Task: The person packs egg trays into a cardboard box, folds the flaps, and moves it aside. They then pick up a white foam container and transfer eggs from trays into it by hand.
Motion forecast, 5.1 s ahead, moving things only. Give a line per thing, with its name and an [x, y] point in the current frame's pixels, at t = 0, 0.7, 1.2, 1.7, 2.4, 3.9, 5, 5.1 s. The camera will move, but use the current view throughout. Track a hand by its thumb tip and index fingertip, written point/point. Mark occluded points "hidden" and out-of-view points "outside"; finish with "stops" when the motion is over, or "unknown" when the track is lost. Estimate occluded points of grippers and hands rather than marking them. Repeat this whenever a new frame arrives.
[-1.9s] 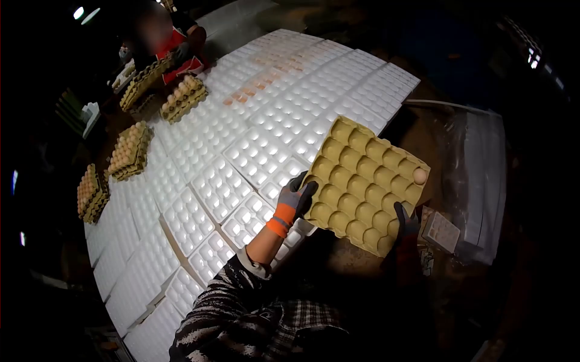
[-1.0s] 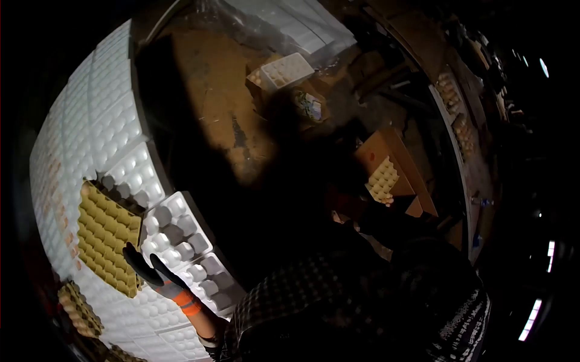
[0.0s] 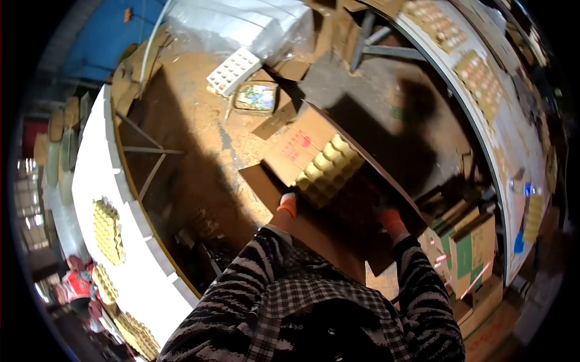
stack of empty pulp trays: [333, 174] hidden hidden [340, 157] [152, 118] [85, 166] hidden hidden
stack of filled egg trays: hidden hidden hidden hidden hidden [190, 200] [319, 166] [316, 167]
left hand: [300, 201]/[296, 201] [306, 194]/[304, 195] [310, 195]/[308, 196] [314, 191]/[311, 187] [126, 168]/[131, 153] [116, 209]/[119, 211] [298, 145]/[302, 139] [311, 148]/[317, 140]
right hand: [370, 204]/[374, 193] [369, 150]/[370, 144] [372, 150]/[374, 144] [374, 121]/[378, 111] [96, 107]/[106, 98] [62, 172]/[58, 177] [315, 177]/[324, 173] [301, 179]/[309, 176]

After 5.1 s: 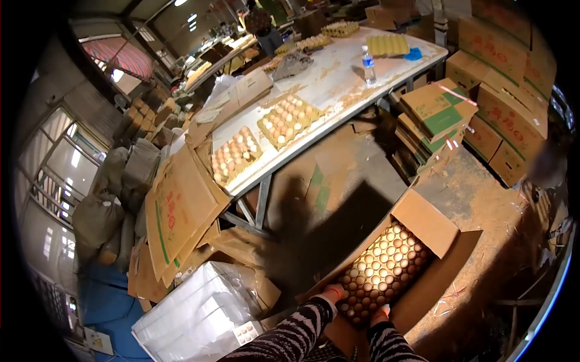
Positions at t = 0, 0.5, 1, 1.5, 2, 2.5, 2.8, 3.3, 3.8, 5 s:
stack of filled egg trays: [368, 290] [367, 293] [364, 294] [358, 291] [362, 296] [372, 298] [405, 327] hidden hidden hidden
left hand: [349, 295]/[342, 288] [349, 277]/[346, 271] [345, 274]/[343, 267] [344, 268]/[344, 269] [348, 270]/[353, 275] [350, 270]/[358, 271] [375, 285]/[384, 283] unknown
right hand: [379, 301]/[376, 294] [384, 315]/[388, 307] [382, 319]/[388, 314] [376, 319]/[382, 315] [381, 320]/[387, 315] [397, 318]/[401, 315] [445, 359]/[443, 345] unknown

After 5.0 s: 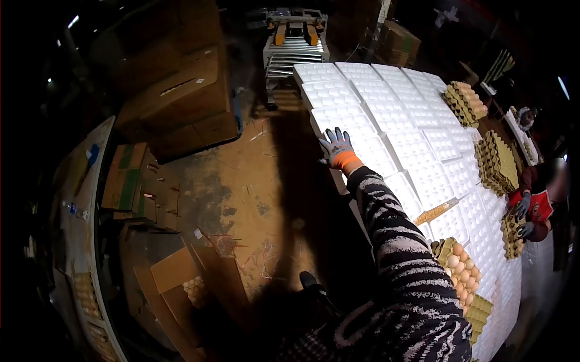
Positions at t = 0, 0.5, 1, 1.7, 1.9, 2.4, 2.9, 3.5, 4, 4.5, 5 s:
stack of filled egg trays: [195, 291] [195, 291] [195, 291] [210, 293] [218, 299] [218, 303] [208, 309] [184, 327] [386, 201] [419, 179] [414, 179]
printed cardboard egg box: [195, 294] [195, 294] [200, 311] [198, 295] stops
left hand: [213, 331]/[211, 325] [214, 324]/[209, 319] [183, 322]/[179, 318] [184, 293]/[184, 293] [189, 292]/[190, 292] [197, 300]/[197, 300] [187, 318]/[188, 316] [161, 344]/[158, 331] [333, 206]/[340, 194] [392, 170]/[393, 171] [210, 297]/[196, 289]
right hand: [322, 162]/[321, 137] [341, 170]/[337, 145] [175, 269]/[167, 251] [220, 268]/[225, 268] [229, 270]/[234, 271] [224, 274]/[227, 275] [223, 294]/[225, 292] [203, 319]/[203, 304] [432, 172]/[412, 173] [452, 168]/[441, 175] [436, 161]/[442, 142]

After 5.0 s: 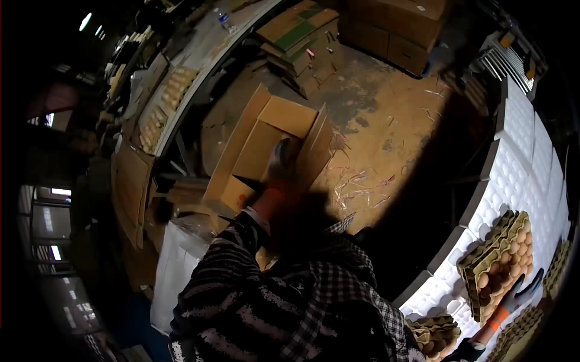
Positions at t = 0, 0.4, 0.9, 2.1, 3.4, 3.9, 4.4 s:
printed cardboard egg box: [270, 154] [271, 163] [156, 180] [248, 118] [186, 158] [223, 127] [263, 114]
left hand: [297, 166]/[292, 149] [256, 208]/[261, 201] [150, 152]/[136, 139] [256, 151]/[257, 131] [171, 100]/[175, 97] [156, 103]/[160, 99] [233, 185]/[235, 178]
right hand: [525, 273]/[540, 268] [337, 223]/[330, 194] [188, 238]/[180, 217] [240, 160]/[241, 147] [182, 124]/[166, 121] [358, 159]/[401, 170] [281, 118]/[299, 83]

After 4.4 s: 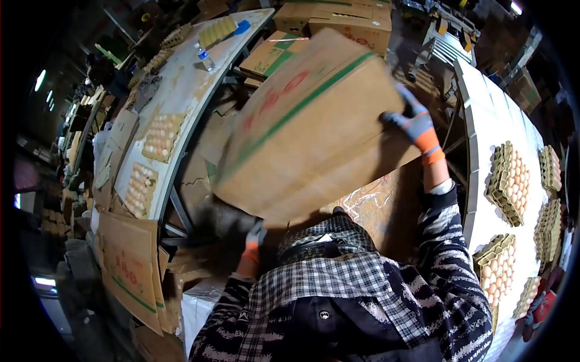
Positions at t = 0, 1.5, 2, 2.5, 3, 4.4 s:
printed cardboard egg box: [313, 131] [296, 151] [287, 140] [282, 150] [302, 156] [278, 203]
left hand: [262, 226]/[261, 220] [306, 169]/[306, 150] [292, 163]/[287, 160] [233, 114]/[242, 108] [218, 115]/[216, 115] [266, 244]/[256, 231]
right hand: [386, 115]/[392, 87] [337, 188]/[324, 180] [311, 152]/[313, 146] [284, 92]/[283, 76] [370, 48]/[371, 76] [351, 199]/[352, 175]

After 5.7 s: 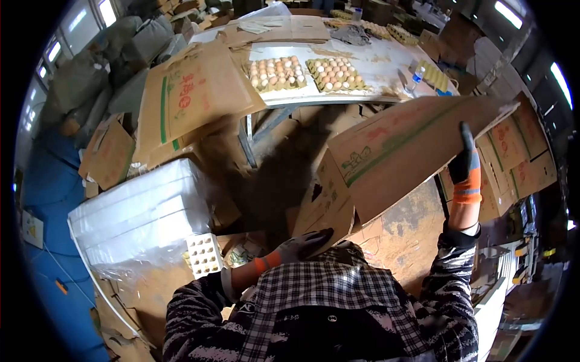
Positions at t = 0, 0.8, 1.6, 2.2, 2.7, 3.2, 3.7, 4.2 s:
printed cardboard egg box: [390, 163] [477, 87] [496, 91] [402, 61] [270, 60] [191, 85] [243, 68] [299, 72]
left hand: [317, 262]/[326, 230] [269, 56]/[269, 52] [295, 84]/[290, 77] [278, 171]/[289, 171] [217, 202]/[237, 177] [188, 126]/[195, 120] [216, 117]/[214, 113] [388, 217]/[389, 219]
right hand: [458, 136]/[458, 124] [532, 174]/[531, 161] [562, 195]/[565, 172] [530, 113]/[531, 100] outside [348, 142]/[347, 128] [400, 292]/[405, 289] [421, 289]/[420, 285]

